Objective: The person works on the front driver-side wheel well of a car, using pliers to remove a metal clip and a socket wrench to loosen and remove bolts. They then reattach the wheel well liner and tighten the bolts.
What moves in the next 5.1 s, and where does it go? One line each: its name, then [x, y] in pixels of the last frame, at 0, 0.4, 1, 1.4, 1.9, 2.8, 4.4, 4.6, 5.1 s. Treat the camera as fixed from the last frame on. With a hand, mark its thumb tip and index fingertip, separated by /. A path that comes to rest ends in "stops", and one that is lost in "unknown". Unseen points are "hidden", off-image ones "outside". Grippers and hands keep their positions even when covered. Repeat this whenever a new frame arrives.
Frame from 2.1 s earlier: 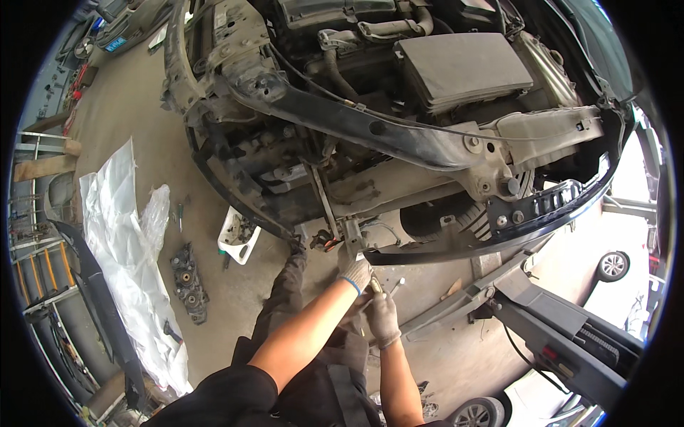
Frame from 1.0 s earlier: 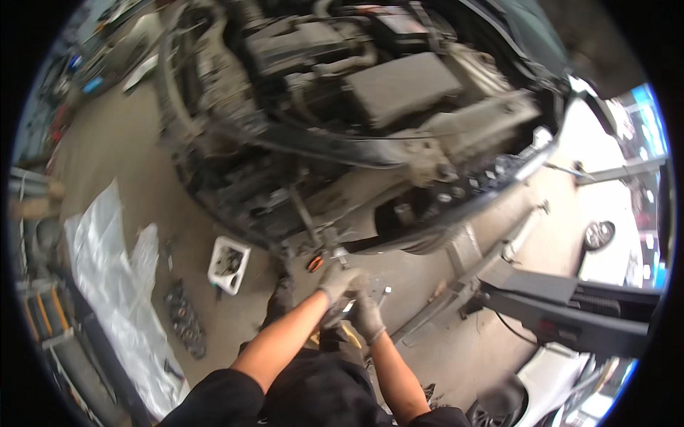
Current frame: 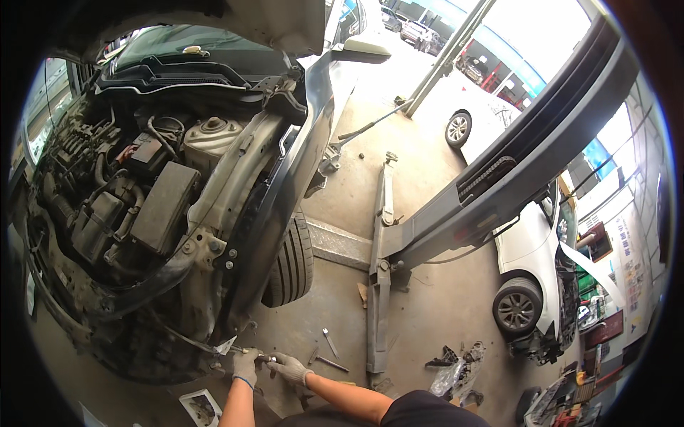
metal T-handle socket wrench: [266, 359] [262, 359] [260, 357] [263, 360] [268, 367] [270, 352] [257, 351] [262, 343] [272, 344]
left hand: [255, 349]/[258, 351] [253, 348]/[256, 349] [253, 349]/[256, 350] [253, 349]/[256, 349] [257, 350]/[261, 350] [260, 344]/[262, 346] outside outside outside
right hand: [267, 359]/[263, 362] [265, 359]/[261, 365] [264, 359]/[260, 367] [264, 360]/[265, 362] [265, 359]/[264, 366] [275, 360]/[273, 362] [268, 352]/[265, 357] [270, 348]/[268, 350] [275, 349]/[277, 347]

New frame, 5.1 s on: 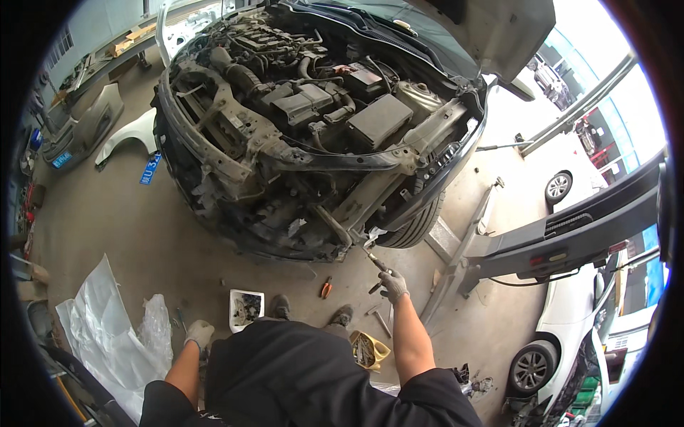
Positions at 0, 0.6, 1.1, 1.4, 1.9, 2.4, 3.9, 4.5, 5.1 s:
metal T-handle socket wrench: [381, 266] [373, 266] [367, 263] [364, 263] [362, 263] [364, 263] [362, 262] [359, 264] [370, 264]
left hand: [212, 327]/[210, 328] [227, 319]/[226, 321] [278, 303]/[267, 294] [270, 316]/[257, 308] [316, 269]/[304, 259] [390, 211]/[370, 188] [385, 211]/[365, 185] [386, 212]/[366, 186] [361, 223]/[346, 205]
right hand: [383, 270]/[381, 271] [376, 269]/[371, 273] [370, 269]/[365, 271] [368, 268]/[363, 272] [367, 269]/[362, 272] [369, 268]/[368, 270] [365, 269]/[364, 270] [363, 268]/[360, 271] [372, 269]/[367, 269]

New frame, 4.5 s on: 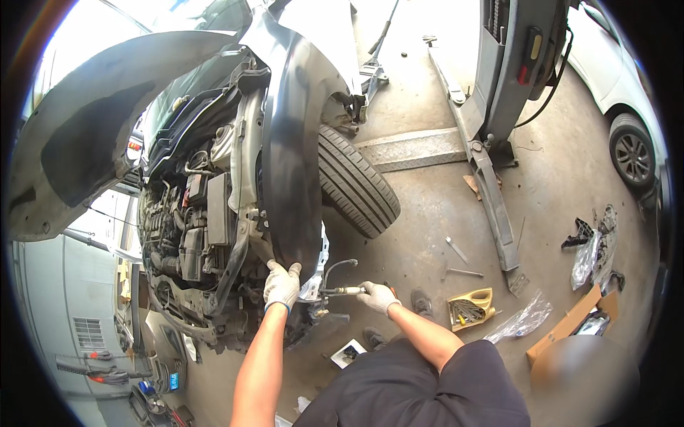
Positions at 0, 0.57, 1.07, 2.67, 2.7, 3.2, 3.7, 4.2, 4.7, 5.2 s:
metal T-handle socket wrench: [354, 290] [360, 284] [366, 281] [443, 318] [438, 316] [460, 314] [502, 311] [504, 290] [489, 158] [441, 99]
left hand: [297, 264]/[268, 262] [285, 298]/[270, 291] [327, 415]/[327, 418] [325, 383]/[327, 382] [323, 381]/[325, 381] [332, 356]/[334, 352] [314, 283]/[307, 278] [358, 313]/[353, 316] [367, 179]/[362, 181] [282, 100]/[252, 92]
right hand: [357, 294]/[364, 292] [363, 288]/[364, 289] [369, 285]/[369, 286] [448, 317]/[451, 316] [443, 314]/[447, 312] [458, 312]/[467, 307] [504, 308]/[509, 307] [512, 287]/[514, 290] [495, 156]/[498, 162] [445, 90]/[447, 97]

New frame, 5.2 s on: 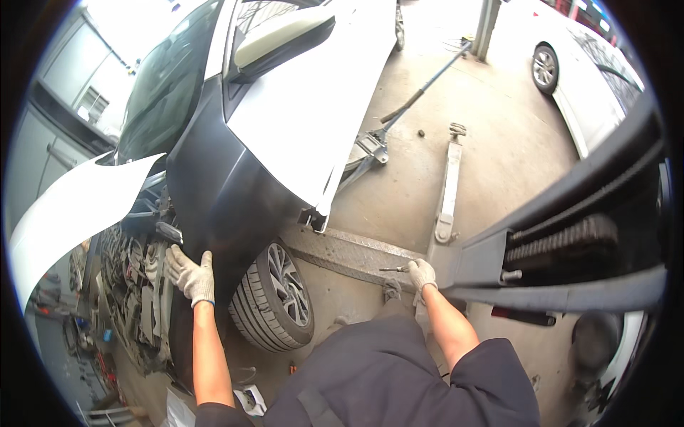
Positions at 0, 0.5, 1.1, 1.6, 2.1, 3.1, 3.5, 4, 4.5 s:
metal T-handle socket wrench: [402, 269] [322, 213] [305, 206] [287, 214] [349, 239] [215, 355] [222, 375] stops
left hand: [204, 256]/[173, 246] [217, 260]/[176, 250] [220, 253]/[180, 252] [214, 272]/[182, 271] [185, 309]/[172, 314] [189, 364]/[196, 366] [188, 366]/[190, 367] [185, 363]/[194, 367] [189, 378]/[189, 374]
right hand: [411, 263]/[411, 265] [298, 216]/[301, 209] [277, 208]/[282, 202] [271, 196]/[279, 183] [340, 222]/[343, 218] [196, 342]/[206, 343] [202, 345]/[209, 348] stops

